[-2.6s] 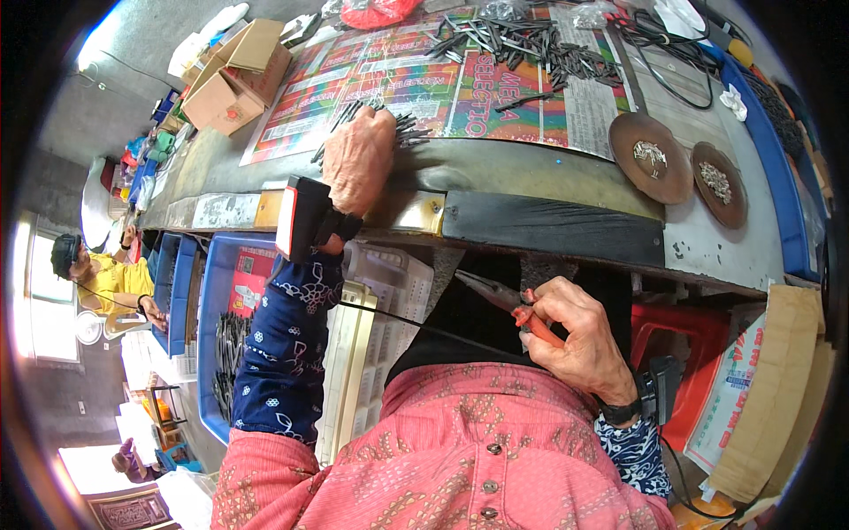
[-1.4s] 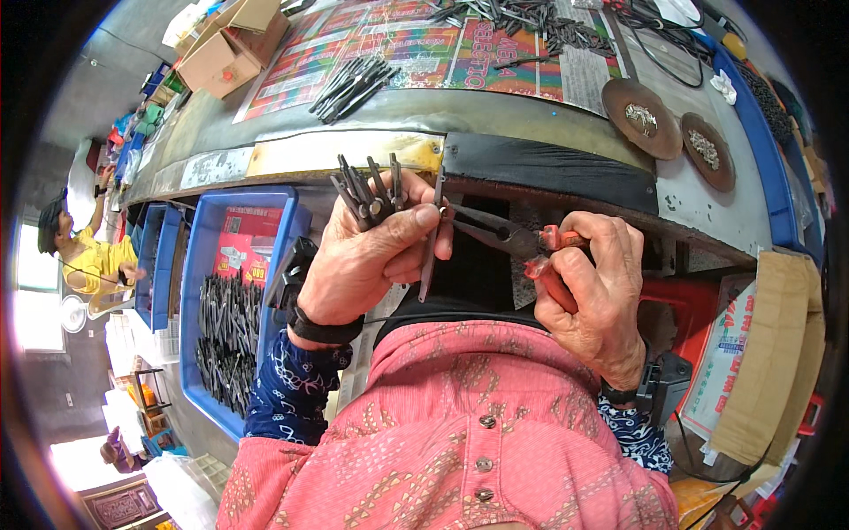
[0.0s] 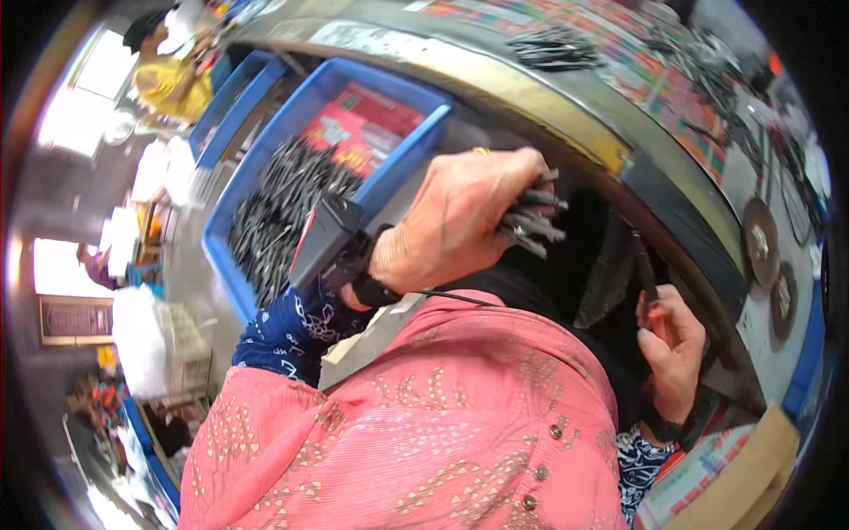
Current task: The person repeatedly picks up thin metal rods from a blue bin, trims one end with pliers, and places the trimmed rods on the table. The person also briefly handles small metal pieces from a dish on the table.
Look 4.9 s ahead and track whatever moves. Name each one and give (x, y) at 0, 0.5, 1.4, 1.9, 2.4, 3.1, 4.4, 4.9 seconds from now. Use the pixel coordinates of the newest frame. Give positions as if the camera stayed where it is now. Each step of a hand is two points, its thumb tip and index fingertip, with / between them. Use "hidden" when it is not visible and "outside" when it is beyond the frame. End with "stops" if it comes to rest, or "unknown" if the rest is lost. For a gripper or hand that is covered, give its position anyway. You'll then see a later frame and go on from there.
red-handled pliers: (649, 289) (607, 263) (555, 264) (568, 258) (576, 248) (623, 269) (656, 261) (649, 278)
bunch of thin dark rods: (531, 215) (273, 151) (206, 207) hidden hidden hidden hidden hidden
bunch of thin dark rods: hidden hidden hidden hidden hidden hidden (613, 159) (604, 223)
left hand: (519, 208)/(533, 189) (287, 149)/(269, 147) (222, 192)/(201, 209) (219, 198)/(207, 203) (230, 179)/(218, 166) (547, 55)/(548, 42) (614, 147)/(621, 147) (608, 195)/(615, 198)
right hand: (638, 336)/(645, 317) (609, 316)/(613, 296) (565, 305)/(572, 289) (574, 302)/(585, 286) (583, 296)/(597, 282) (619, 317)/(633, 298) (657, 305)/(675, 291) (651, 316)/(673, 309)

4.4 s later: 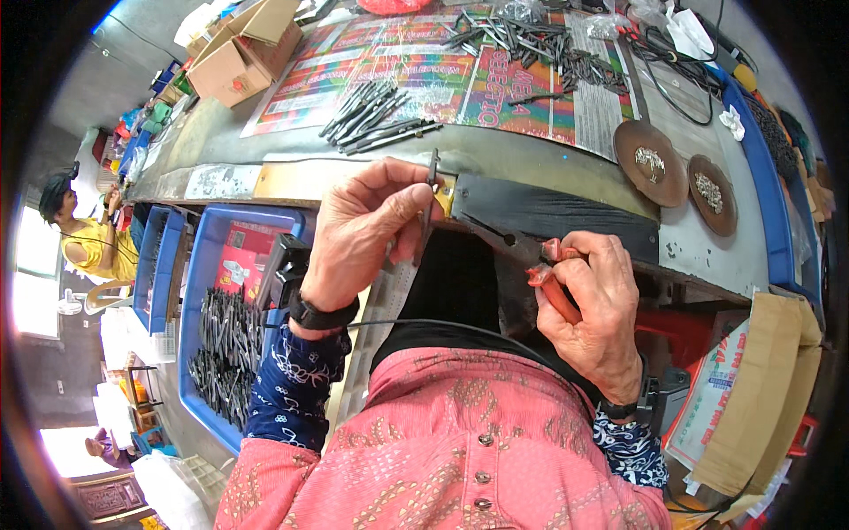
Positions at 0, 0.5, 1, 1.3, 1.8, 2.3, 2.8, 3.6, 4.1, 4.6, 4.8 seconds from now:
red-handled pliers: (525, 252) (521, 272) (519, 288) (521, 301) (514, 275) (516, 274) (525, 259) (521, 277) (517, 295) (512, 285) (518, 273)
bunch of thin dark rods: (430, 196) (437, 261) (450, 275) (461, 267) (378, 141) (396, 122) (382, 125) (393, 236) (392, 260) (427, 270) (400, 176)
left hand: (424, 187)/(435, 179) (427, 239)/(439, 233) (452, 262)/(449, 250) (455, 274)/(461, 259) (395, 142)/(388, 128) (403, 128)/(399, 121) (394, 124)/(388, 111) (427, 246)/(439, 240) (448, 276)/(443, 260) (437, 249)/(451, 228) (411, 174)/(412, 170)
right hand: (550, 286)/(555, 268) (546, 301)/(555, 288) (540, 317)/(539, 306) (535, 341)/(531, 324) (536, 313)/(536, 294) (539, 310)/(539, 289) (543, 292)/(547, 278) (545, 306)/(558, 292) (539, 322)/(538, 307) (530, 328)/(534, 305) (535, 317)/(539, 295)

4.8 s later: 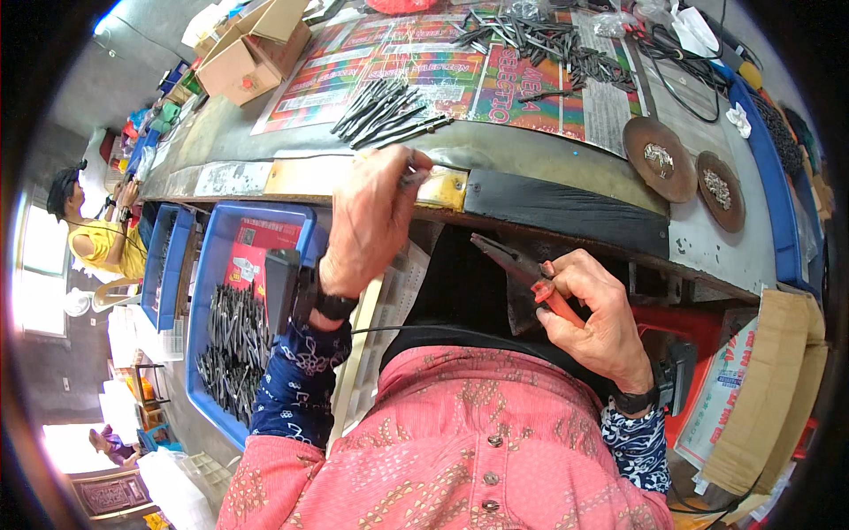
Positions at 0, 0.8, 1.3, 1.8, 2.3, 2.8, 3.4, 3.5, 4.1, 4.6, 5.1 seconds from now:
red-handled pliers: (528, 273) (522, 272) (544, 259) (530, 281) (531, 290) (521, 299) (526, 270) (527, 269) (526, 269) (535, 268) (526, 282)
bunch of thin dark rods: (407, 174) (427, 126) (411, 183) (394, 243) (403, 253) (420, 293) (405, 129) (408, 126) (413, 123) (390, 227) (392, 260)
left hand: (419, 172)/(420, 167) (428, 135)/(422, 127) (447, 189)/(449, 186) (429, 244)/(443, 241) (447, 263)/(450, 253) (450, 272)/(466, 247) (409, 129)/(408, 127) (413, 129)/(411, 117) (417, 121)/(415, 111) (440, 226)/(454, 216) unknown
right hand: (545, 318)/(550, 296) (546, 309)/(545, 288) (562, 287)/(569, 274) (556, 309)/(568, 298) (549, 317)/(558, 306) (535, 345)/(533, 322) (545, 311)/(549, 291) (547, 310)/(549, 289) (545, 305)/(548, 287) (558, 298)/(567, 286) (550, 310)/(560, 296)

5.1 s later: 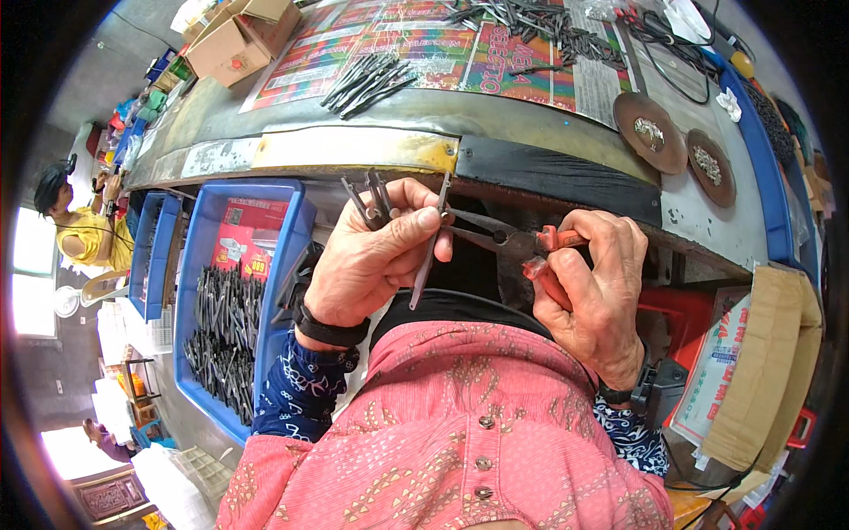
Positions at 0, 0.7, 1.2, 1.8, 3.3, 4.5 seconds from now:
red-handled pliers: (520, 245) (512, 272) (512, 241) (510, 242) (527, 248) (518, 236)
bunch of thin dark rods: (384, 221) (388, 269) (369, 118) (394, 81) (388, 203) (377, 79)
right hand: (545, 275)/(555, 258) (526, 314)/(520, 293) (532, 282)/(535, 261) (529, 270)/(533, 258) (543, 276)/(551, 259) (533, 276)/(539, 258)

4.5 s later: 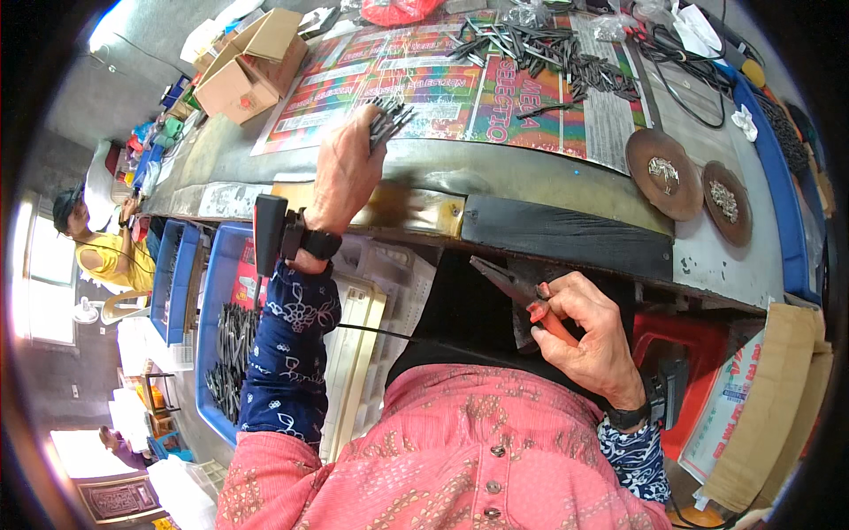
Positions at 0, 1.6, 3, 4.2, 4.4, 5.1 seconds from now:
bunch of thin dark rods: (382, 127) (374, 274) (393, 217) (393, 132) (389, 133) (374, 145)
left hand: (388, 128)/(379, 123) (428, 275)/(439, 270) (407, 208)/(405, 197) (380, 143)/(379, 132) (388, 144)/(380, 128) (393, 146)/(378, 135)
right hand: (539, 333)/(545, 316) (554, 329)/(567, 321) (539, 340)/(544, 320) (535, 332)/(537, 315) stops

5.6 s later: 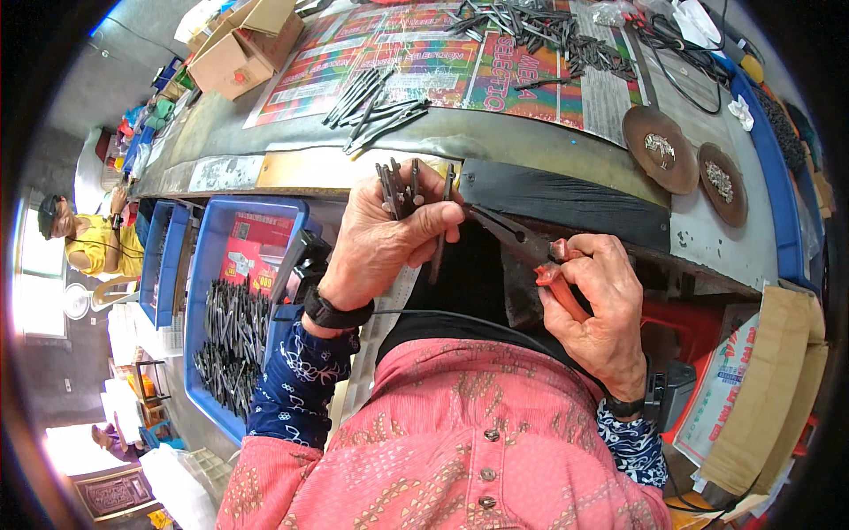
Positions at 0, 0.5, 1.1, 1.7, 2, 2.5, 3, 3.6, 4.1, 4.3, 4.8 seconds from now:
red-handled pliers: (536, 250) (521, 269) (515, 279) (507, 295) (502, 286) (509, 275) (501, 284) (507, 269) stops
bunch of thin dark rods: (401, 192) (378, 226) (363, 245) (379, 271) (368, 265) (375, 244) (388, 259) (355, 142) (395, 110) (400, 108) (380, 103)
left hand: (460, 205)/(443, 201) (426, 231)/(426, 225) (410, 251)/(420, 246) (437, 279)/(433, 264) (425, 255)/(425, 246) (420, 249)/(426, 244) (435, 265)/(435, 249) (383, 145)/(380, 154) (388, 122)/(383, 110) (392, 118)/(385, 110) (394, 105)/(382, 91)
right hand: (553, 288)/(560, 270) (537, 292)/(549, 283) (539, 304)/(549, 294) (530, 327)/(525, 312) (528, 327)/(529, 308) (528, 295)/(537, 284) (524, 311)/(522, 297) (526, 290)/(537, 287) (527, 290)/(536, 282) (525, 292)/(535, 282) (533, 293)/(536, 279)

